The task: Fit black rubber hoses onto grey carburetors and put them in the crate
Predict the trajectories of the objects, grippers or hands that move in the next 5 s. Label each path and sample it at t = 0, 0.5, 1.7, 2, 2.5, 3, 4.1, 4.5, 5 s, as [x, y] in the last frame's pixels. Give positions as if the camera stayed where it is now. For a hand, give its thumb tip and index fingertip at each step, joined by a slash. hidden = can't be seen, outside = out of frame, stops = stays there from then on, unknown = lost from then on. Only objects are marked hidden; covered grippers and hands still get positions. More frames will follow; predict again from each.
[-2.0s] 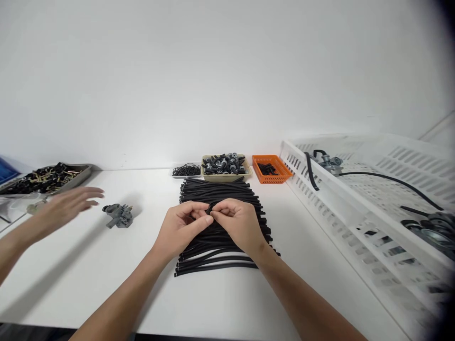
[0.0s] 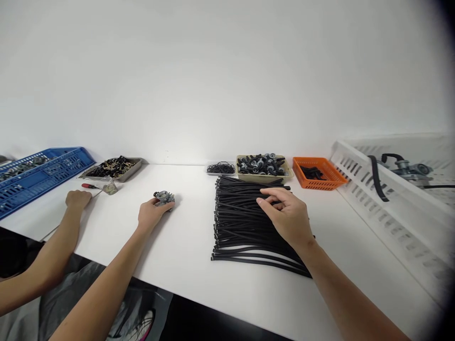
grey carburetor: [164, 199] [164, 199] [302, 185] [303, 184] [302, 184] [299, 185] [266, 197] stops
grey cap with bent black rubber hose: hidden hidden hidden hidden hidden [246, 154] [236, 189] [239, 187] [239, 190]
left hand: [173, 202]/[167, 202] [172, 203]/[168, 200] [246, 165]/[244, 161] [246, 163]/[249, 164] [246, 162]/[250, 164] [243, 150]/[244, 152] [235, 184]/[234, 180] [238, 186]/[237, 183] [238, 188]/[240, 186]
right hand: [259, 197]/[258, 193] [258, 197]/[257, 194] [312, 169]/[296, 173] [315, 170]/[300, 174] [311, 172]/[296, 175] [307, 171]/[292, 177] [276, 184]/[262, 185] [276, 183]/[264, 184] [275, 183]/[260, 186]

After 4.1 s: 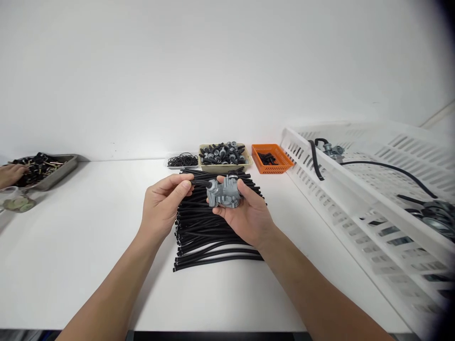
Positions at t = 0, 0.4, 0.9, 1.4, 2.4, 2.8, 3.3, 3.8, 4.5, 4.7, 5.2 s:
grey cap with bent black rubber hose: [192, 187] [196, 185] [196, 188] [195, 195] [197, 188] [203, 187] [202, 193] [201, 195] [203, 191] [204, 190] [199, 190]
left hand: [191, 181]/[190, 176] [193, 184]/[194, 180] [194, 186]/[197, 183] [207, 196]/[208, 191] [207, 200]/[201, 172] [207, 199]/[196, 166] [214, 208]/[216, 185] [204, 200]/[213, 197] [205, 191]/[200, 196] [206, 194]/[199, 202] [199, 190]/[196, 189]
right hand: [235, 176]/[222, 178] [235, 176]/[223, 177] [234, 175]/[219, 180] [228, 182]/[216, 183] [228, 181]/[212, 186] [228, 181]/[213, 186] [229, 180]/[216, 184] [231, 179]/[220, 180] [232, 179]/[222, 177] stops

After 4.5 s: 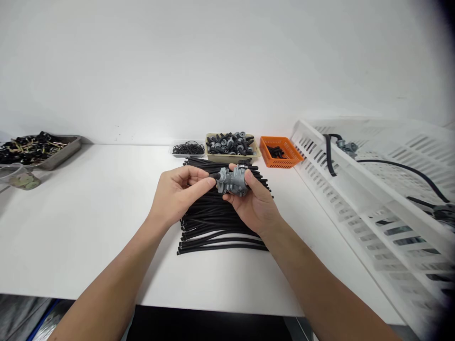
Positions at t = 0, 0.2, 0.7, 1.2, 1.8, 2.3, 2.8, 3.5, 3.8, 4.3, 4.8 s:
grey carburetor: [233, 181] [234, 181] [235, 179] [229, 187] stops
grey cap with bent black rubber hose: [213, 177] [213, 177] [208, 177] [202, 183] [205, 187] [208, 185] [206, 182] [214, 172] [209, 176] stops
left hand: [216, 178]/[209, 183] [216, 181]/[208, 189] [208, 177]/[205, 175] [222, 184]/[215, 179] [219, 193]/[226, 177] [221, 188]/[224, 177] [223, 189]/[215, 166] [220, 189]/[210, 150] [222, 190]/[213, 152] [222, 191]/[215, 165] [221, 193]/[216, 176]
right hand: [243, 167]/[231, 166] [244, 166]/[232, 165] [246, 165]/[235, 164] [240, 174]/[226, 170] [240, 170]/[222, 176] [241, 170]/[223, 172] [239, 167]/[223, 174] [240, 166]/[224, 173] [237, 169]/[222, 175] stops

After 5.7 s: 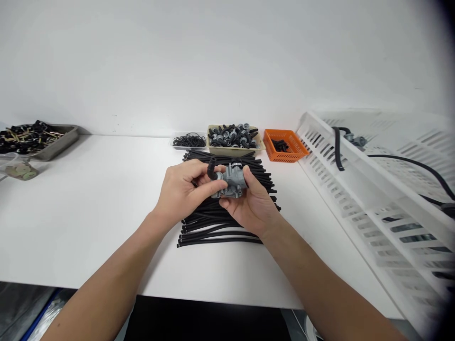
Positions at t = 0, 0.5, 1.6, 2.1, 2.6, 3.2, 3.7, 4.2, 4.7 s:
grey carburetor: [232, 182] [232, 183] [227, 187] [224, 185] [223, 187] [221, 190] [224, 190] [226, 189] [231, 187]
grey cap with bent black rubber hose: [211, 170] [218, 179] [214, 169] [215, 158] [208, 160] [204, 162] stops
left hand: [226, 181]/[220, 181] [228, 190]/[226, 175] [220, 182]/[221, 177] [208, 165]/[211, 154] [215, 166]/[212, 168] [213, 167]/[211, 165] [213, 173]/[211, 165] [218, 174]/[208, 169] [226, 170]/[202, 178]
right hand: [241, 161]/[222, 168] [236, 160]/[220, 172] [234, 162]/[209, 185] [235, 165]/[204, 182] [236, 163]/[208, 184] [232, 164]/[209, 178] [231, 166]/[215, 179] [239, 164]/[213, 181] [211, 193]/[229, 166]

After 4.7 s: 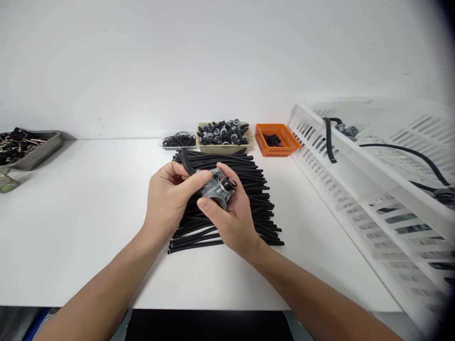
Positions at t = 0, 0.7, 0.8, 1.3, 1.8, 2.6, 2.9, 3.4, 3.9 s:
grey carburetor: [218, 189] [208, 192] [207, 193] [210, 192] [210, 192] [215, 191] [217, 187] stops
grey cap with bent black rubber hose: [187, 164] [181, 164] [180, 165] [191, 158] [191, 159] [180, 166] [179, 171] [181, 171] [182, 167]
left hand: [210, 170]/[187, 181] [204, 174]/[196, 172] [204, 173]/[194, 172] [194, 175]/[199, 149] [197, 174]/[200, 150] [209, 173]/[191, 175] [210, 172]/[191, 179] [204, 176]/[197, 168] [207, 168]/[193, 179]
right hand: [194, 197]/[215, 166] [219, 174]/[197, 178] [219, 174]/[197, 177] [229, 165]/[197, 184] [226, 165]/[197, 183] [208, 191]/[207, 165] [194, 208]/[218, 158] [205, 190]/[208, 165] [195, 199]/[213, 165]

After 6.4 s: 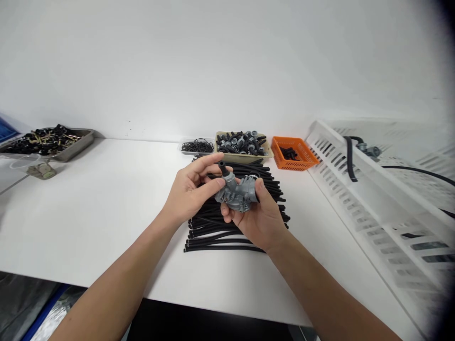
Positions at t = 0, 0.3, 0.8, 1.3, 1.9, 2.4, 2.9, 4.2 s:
grey carburetor: [237, 193] [235, 196] [235, 197] [236, 197] [236, 199] [237, 199] [238, 196] [235, 208]
grey cap with bent black rubber hose: [223, 169] [219, 173] [215, 173] [212, 173] [215, 171] [217, 171] [215, 171] [213, 183]
left hand: [228, 180]/[226, 157] [232, 182]/[222, 166] [234, 185]/[227, 169] [235, 181]/[232, 183] [233, 184]/[233, 181] [236, 184]/[228, 192] [234, 180]/[213, 191] [235, 191]/[207, 202]
right hand: [257, 174]/[229, 183] [252, 178]/[227, 185] [254, 177]/[223, 184] [250, 181]/[223, 180] [250, 171]/[220, 194] [253, 171]/[221, 194] [250, 181]/[225, 176] [242, 178]/[223, 214]

